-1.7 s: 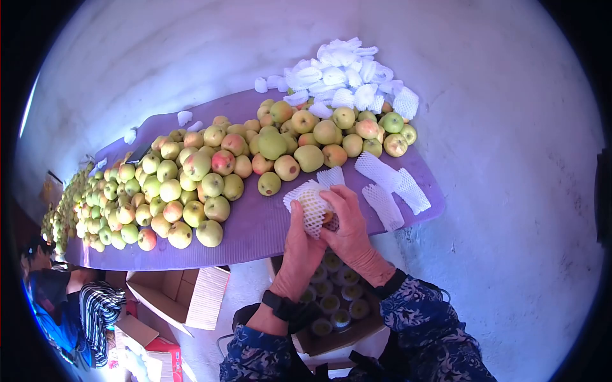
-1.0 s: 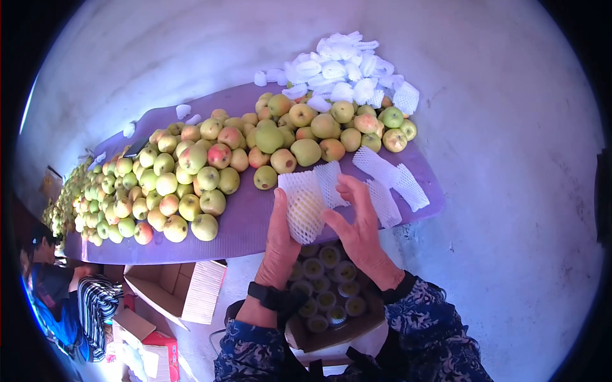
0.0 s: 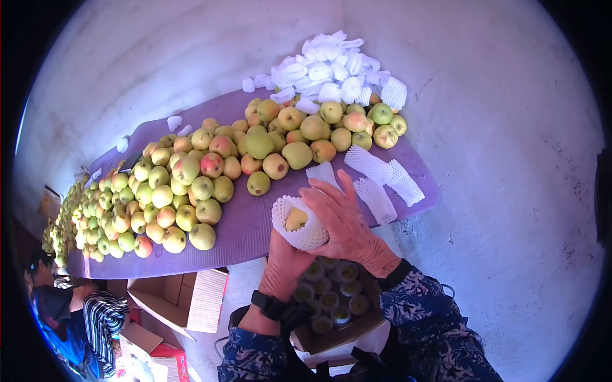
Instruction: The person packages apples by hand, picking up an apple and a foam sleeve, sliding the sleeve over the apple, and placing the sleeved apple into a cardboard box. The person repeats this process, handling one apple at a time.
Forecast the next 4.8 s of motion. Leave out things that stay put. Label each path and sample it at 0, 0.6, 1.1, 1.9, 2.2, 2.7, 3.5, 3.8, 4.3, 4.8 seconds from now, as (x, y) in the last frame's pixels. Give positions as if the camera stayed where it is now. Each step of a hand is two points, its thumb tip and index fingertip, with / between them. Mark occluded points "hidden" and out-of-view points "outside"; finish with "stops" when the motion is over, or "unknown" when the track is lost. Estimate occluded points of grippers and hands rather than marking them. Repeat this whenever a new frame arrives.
yellow-red apple: (300, 225) (290, 217) (307, 215) (305, 221) (309, 223) (310, 228) (314, 229) (316, 226) (311, 217) (303, 210)
white foam net sleeve: (299, 225) (292, 221) (301, 217) (300, 225) (303, 228) (304, 229) (305, 229) (309, 228) (308, 215) (301, 213)
left hand: (280, 207)/(306, 195) (261, 200)/(291, 194) (274, 195)/(297, 195) (277, 201)/(301, 205) (300, 211)/(307, 205) (299, 213)/(313, 207) (285, 200)/(318, 202) (290, 200)/(318, 199) (277, 199)/(311, 194) (266, 198)/(298, 190)
right hand: (302, 244)/(305, 196) (304, 247)/(309, 209) (317, 243)/(310, 232) (307, 248)/(295, 222) (311, 249)/(298, 218) (310, 246)/(300, 218) (308, 243)/(304, 212) (309, 241)/(306, 207) (307, 241)/(308, 199) (315, 228)/(318, 194)

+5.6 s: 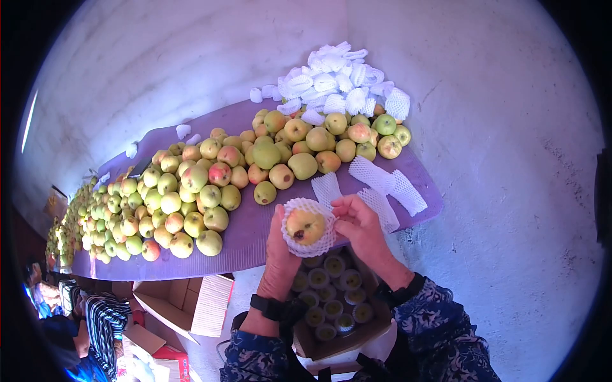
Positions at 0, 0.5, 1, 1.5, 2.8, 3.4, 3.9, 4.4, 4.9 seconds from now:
yellow-red apple: (306, 226) (315, 230) (307, 223) (301, 220) (320, 236) (310, 294) (322, 301) (323, 294) (322, 293)
white foam net sleeve: (308, 228) (315, 234) (308, 226) (303, 225) (313, 239) (305, 299) (320, 303) (321, 296) (320, 294)
left hand: (276, 206)/(301, 202) (288, 209)/(311, 208) (273, 208)/(304, 202) (266, 208)/(298, 199) (299, 219)/(319, 221) (265, 217)/(279, 217) (276, 228)/(282, 229) (286, 237)/(285, 234) (299, 243)/(295, 237)
right hand: (334, 222)/(333, 209) (335, 210)/(332, 210) (328, 222)/(328, 205) (325, 233)/(324, 212) (318, 252)/(316, 218) (322, 310)/(306, 284) (327, 310)/(324, 292) (328, 301)/(322, 287) (326, 300)/(322, 286)

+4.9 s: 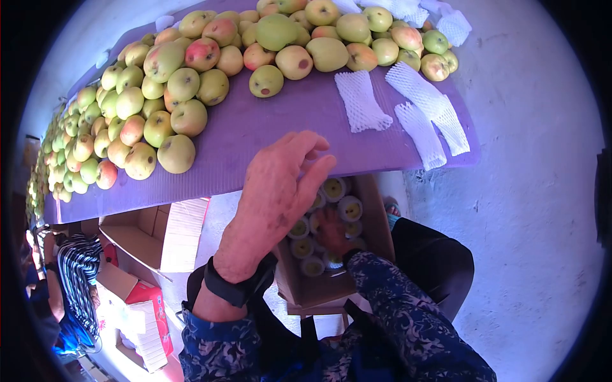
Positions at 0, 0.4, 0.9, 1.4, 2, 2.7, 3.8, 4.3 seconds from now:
white foam net sleeve: (315, 223) (316, 225) (317, 227) (316, 226) (320, 228) hidden (325, 231) (325, 231)
white foam net sleeve: (361, 101) (361, 101) (361, 101) (361, 101) (361, 101) (361, 101) (327, 138) (314, 168)
left hand: (330, 163)/(321, 152) (338, 169)/(334, 154) (334, 173)/(328, 159) (340, 175)/(335, 163) (338, 178)/(332, 163) (338, 134)/(321, 145) (335, 129)/(320, 109) (301, 149)/(300, 131)
right hand: (320, 231)/(317, 213) (315, 239)/(316, 211) (317, 234)/(321, 209) (315, 229)/(318, 210) (318, 234)/(323, 211) (335, 260)/(332, 248) (341, 129)/(342, 121) (309, 142)/(307, 135)

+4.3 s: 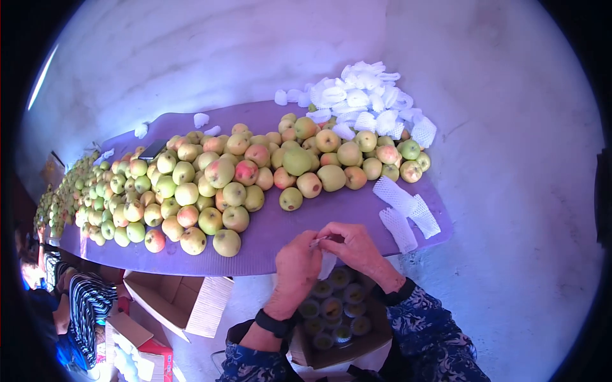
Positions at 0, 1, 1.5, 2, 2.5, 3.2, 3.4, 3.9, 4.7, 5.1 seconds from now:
white foam net sleeve: (324, 259) (316, 248) (319, 247) (311, 235) (310, 226) (331, 230) (338, 233) (339, 235) (336, 223) (335, 227)
yellow-green apple with orange blush: (355, 178) (355, 177) (357, 180) (361, 189) (363, 197) (366, 212) (371, 212) (360, 228) (352, 231) (347, 235)
left hand: (317, 247)/(316, 236) (306, 240)/(296, 241) (309, 239)/(300, 242) (299, 231)/(289, 233) (299, 225)/(288, 227) (325, 228)/(313, 228) (330, 229)/(318, 228) (340, 226)/(335, 230) (345, 231)/(333, 222) (354, 242)/(328, 212)
right hand: (322, 243)/(320, 239) (352, 193)/(354, 168) (351, 195)/(358, 171) (357, 200)/(364, 176) (366, 198)/(363, 187) (377, 211)/(361, 199) (381, 220)/(371, 196) (367, 243)/(363, 209) (352, 251)/(357, 215) (347, 257)/(353, 217)

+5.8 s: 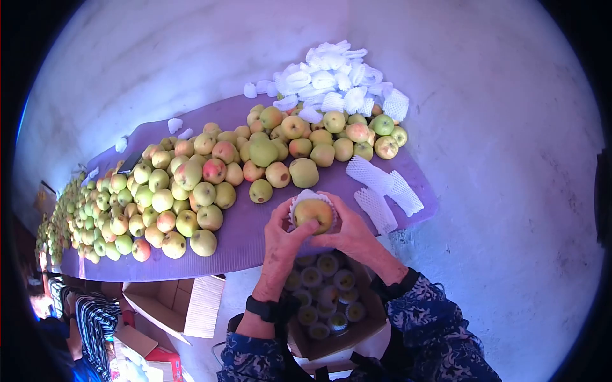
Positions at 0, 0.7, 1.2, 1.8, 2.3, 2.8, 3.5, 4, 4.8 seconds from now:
white foam net sleeve: (311, 205) (307, 208) (305, 207) (287, 200) (289, 201) (307, 206) (294, 223) (286, 212) (286, 212)
yellow-green apple with orange blush: (313, 215) (316, 220) (313, 221) (296, 220) (295, 216) (308, 223) (295, 225) (279, 221) (280, 217)
left hand: (313, 221)/(300, 200) (297, 216)/(293, 211) (271, 207)/(295, 208) (269, 208)/(296, 198) (264, 203)/(293, 194) (267, 206)/(298, 197) (265, 209)/(293, 199) (251, 209)/(274, 197) (255, 206)/(271, 200)
right hand: (310, 242)/(319, 197) (310, 238)/(315, 202) (312, 239)/(314, 196) (305, 239)/(306, 202) (306, 227)/(330, 178) (296, 232)/(308, 202) (282, 257)/(295, 201) (294, 229)/(309, 196) (292, 242)/(299, 229)

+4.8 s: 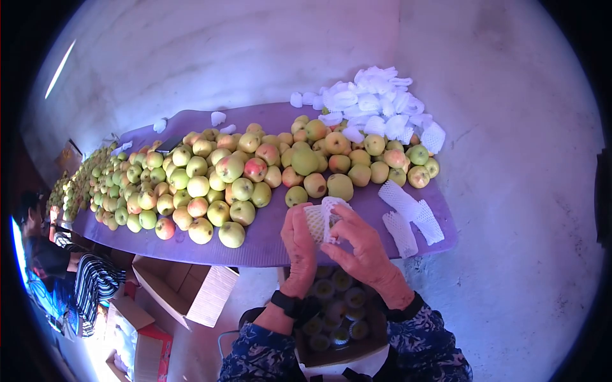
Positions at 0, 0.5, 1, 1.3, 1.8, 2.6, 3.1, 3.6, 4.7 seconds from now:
white foam net sleeve: (324, 220) (328, 223) (335, 220) (334, 223) (327, 227) (325, 227) (326, 229) (317, 228) (334, 233)
yellow-green apple with orange blush: (318, 223) (326, 227) (336, 224) (336, 224) (329, 224) (323, 225) (324, 226) (315, 225) (328, 233)
left hand: (296, 209)/(310, 207) (303, 211)/(320, 209) (317, 214)/(330, 211) (310, 213)/(329, 209) (300, 210)/(323, 204) (295, 211)/(323, 204) (297, 216)/(322, 208) (291, 215)/(315, 206) (304, 215)/(330, 210)
right hand: (325, 247)/(334, 236) (331, 240)/(323, 227) (328, 239)/(332, 210) (329, 238)/(343, 206) (341, 231)/(343, 212) (337, 251)/(335, 247) (341, 248)/(342, 249) (336, 257)/(334, 248) (370, 225)/(370, 214)

